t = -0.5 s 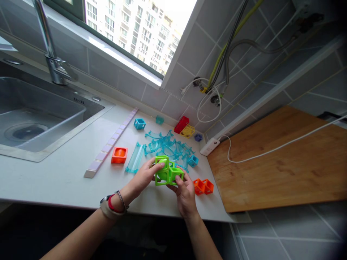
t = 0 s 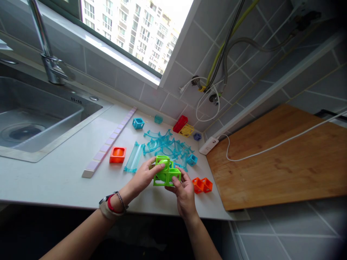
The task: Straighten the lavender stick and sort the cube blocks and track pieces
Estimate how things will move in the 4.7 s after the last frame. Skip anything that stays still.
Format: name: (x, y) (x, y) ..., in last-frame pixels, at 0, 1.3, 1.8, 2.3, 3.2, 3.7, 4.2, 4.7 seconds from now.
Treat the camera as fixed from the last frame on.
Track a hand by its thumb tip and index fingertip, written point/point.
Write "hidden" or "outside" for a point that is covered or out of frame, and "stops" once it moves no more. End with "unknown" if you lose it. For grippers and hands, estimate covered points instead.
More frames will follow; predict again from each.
green two-cube block: (161, 170) (163, 180) (163, 181) (154, 171) (157, 176) (157, 175) (154, 176) (152, 176)
green cube block: (174, 177) (172, 187) (172, 187) (164, 177) (168, 182) (167, 184) (163, 189) (163, 187)
green cube block: (168, 166) (168, 166) (168, 166) (168, 166) (169, 169) (180, 168) (168, 174) (166, 173)
light blue cube block: (175, 167) (175, 167) (175, 167) (175, 167) (175, 176) (185, 179) (175, 179) (175, 176)
left hand: (166, 164)/(167, 161) (166, 193)/(170, 175) (165, 189)/(170, 171) (158, 176)/(159, 165) (163, 187)/(168, 166) (164, 181)/(164, 161) (166, 173)/(163, 163) (166, 173)/(161, 163)
right hand: (175, 177)/(178, 166) (169, 194)/(172, 179) (170, 195)/(175, 177) (178, 187)/(176, 181) (173, 180)/(178, 173) (181, 183)/(188, 177) (174, 188)/(177, 177) (172, 188)/(180, 170)

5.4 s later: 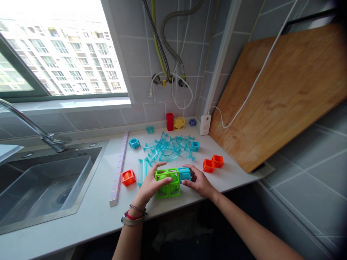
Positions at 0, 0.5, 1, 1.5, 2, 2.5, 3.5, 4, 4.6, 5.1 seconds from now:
green two-cube block: (162, 183) (159, 184) (154, 178) (159, 184) (167, 193) (168, 186) (164, 175) (168, 169) (158, 120) (187, 121)
green cube block: (175, 190) (172, 191) (167, 175) (174, 189) (183, 199) (185, 195) (185, 169) (186, 163) (165, 119) (195, 122)
green cube block: (173, 176) (171, 177) (162, 165) (172, 174) (181, 184) (183, 179) (174, 157) (175, 155) (161, 112) (193, 115)
left hand: (172, 178)/(167, 165) (169, 177)/(165, 166) (155, 166)/(154, 161) (163, 168)/(165, 164) (159, 169)/(171, 164) (178, 187)/(174, 169) (176, 180)/(170, 165) (178, 174)/(171, 160) (188, 183)/(189, 179) (186, 181)/(189, 180)
right hand: (183, 183)/(182, 168) (188, 174)/(185, 165) (185, 174)/(187, 161) (191, 174)/(190, 167) (183, 179)/(180, 174) (184, 179)/(181, 172) (180, 165)/(172, 156) (183, 160)/(173, 149) (163, 116)/(160, 110) (191, 119)/(190, 115)

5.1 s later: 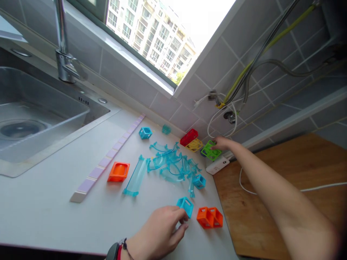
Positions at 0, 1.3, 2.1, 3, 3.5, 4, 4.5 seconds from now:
green two-cube block: (208, 149) (196, 146) (192, 144) (194, 142) stops
green cube block: (212, 155) (201, 151) (195, 148) stops
green cube block: (215, 148) (203, 145) (198, 142) stops
red block stack: (189, 137) (183, 132) (179, 130) stops
yellow block assembly: (195, 145) (189, 141) (186, 139) stops
left hand: (184, 226)/(187, 227) (184, 227)/(186, 228) (184, 229)/(184, 228) (185, 228)/(187, 228) (179, 206)/(181, 200) (120, 174)/(131, 152) (116, 170)/(119, 158)
right hand: (211, 150)/(211, 146) (199, 143)/(200, 140) (196, 144)/(195, 137) (205, 200)/(205, 186) (193, 242)/(186, 236) (186, 234)/(181, 228) (185, 235)/(181, 229)

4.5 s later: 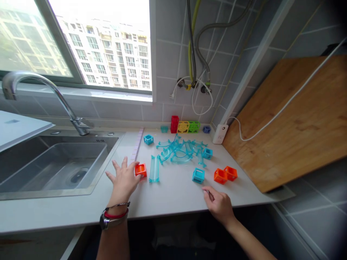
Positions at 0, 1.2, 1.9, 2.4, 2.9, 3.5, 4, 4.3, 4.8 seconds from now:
orange cube block: (141, 170) (182, 182) (182, 182) (182, 182) (182, 182) (182, 182) (180, 174) (179, 171) (192, 178)
orange cube block: (220, 176) (220, 176) (220, 176) (220, 176) (220, 176) (220, 176) (221, 178) (221, 180) (226, 183)
left hand: (139, 172)/(138, 164) (185, 189)/(182, 180) (222, 236)/(227, 189) (243, 248)/(241, 205) outside/(251, 209) (187, 187)/(190, 171) (182, 175)/(178, 172) (187, 176)/(180, 168) (197, 182)/(196, 173)
right hand: (206, 193)/(203, 191) (206, 192)/(202, 191) (217, 209)/(203, 181) (207, 206)/(202, 206) (214, 222)/(217, 224) (219, 182)/(218, 184) (220, 182)/(223, 181) (219, 183)/(223, 182) (226, 178)/(228, 182)

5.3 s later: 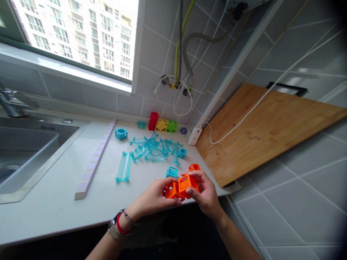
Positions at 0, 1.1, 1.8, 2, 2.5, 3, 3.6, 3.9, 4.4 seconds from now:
orange cube block: (173, 191) (173, 196) (161, 181) (161, 181) (162, 185) (163, 189) (168, 203) (166, 203) (168, 200)
orange cube block: (188, 185) (182, 189) (171, 181) (171, 178) (172, 184) (172, 187) (171, 195) (168, 192) (166, 185)
orange cube block: (195, 168) (195, 168) (194, 169) (194, 170) (192, 174) (181, 182) (176, 187) (175, 183) (163, 168)
left hand: (181, 203)/(182, 188) (185, 204)/(183, 192) (166, 189)/(167, 179) (167, 188)/(168, 177) (173, 194)/(172, 184) (175, 198)/(173, 191) (182, 199)/(177, 192) (183, 194)/(178, 188) (165, 172)/(176, 177)
right hand: (188, 190)/(190, 177) (184, 189)/(181, 177) (193, 173)/(198, 164) (193, 172)/(198, 163) (198, 179)/(198, 165) (189, 190)/(190, 173) (186, 195)/(187, 176) (185, 192)/(186, 175) (182, 192)/(184, 171)

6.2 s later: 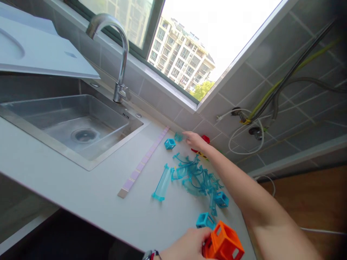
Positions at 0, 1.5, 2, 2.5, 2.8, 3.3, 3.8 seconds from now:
right hand: (186, 140)/(181, 134) (199, 139)/(197, 133) (200, 140)/(201, 132) (201, 141)/(203, 133) (210, 150)/(214, 142) (237, 240)/(229, 231) (227, 239)/(219, 234)

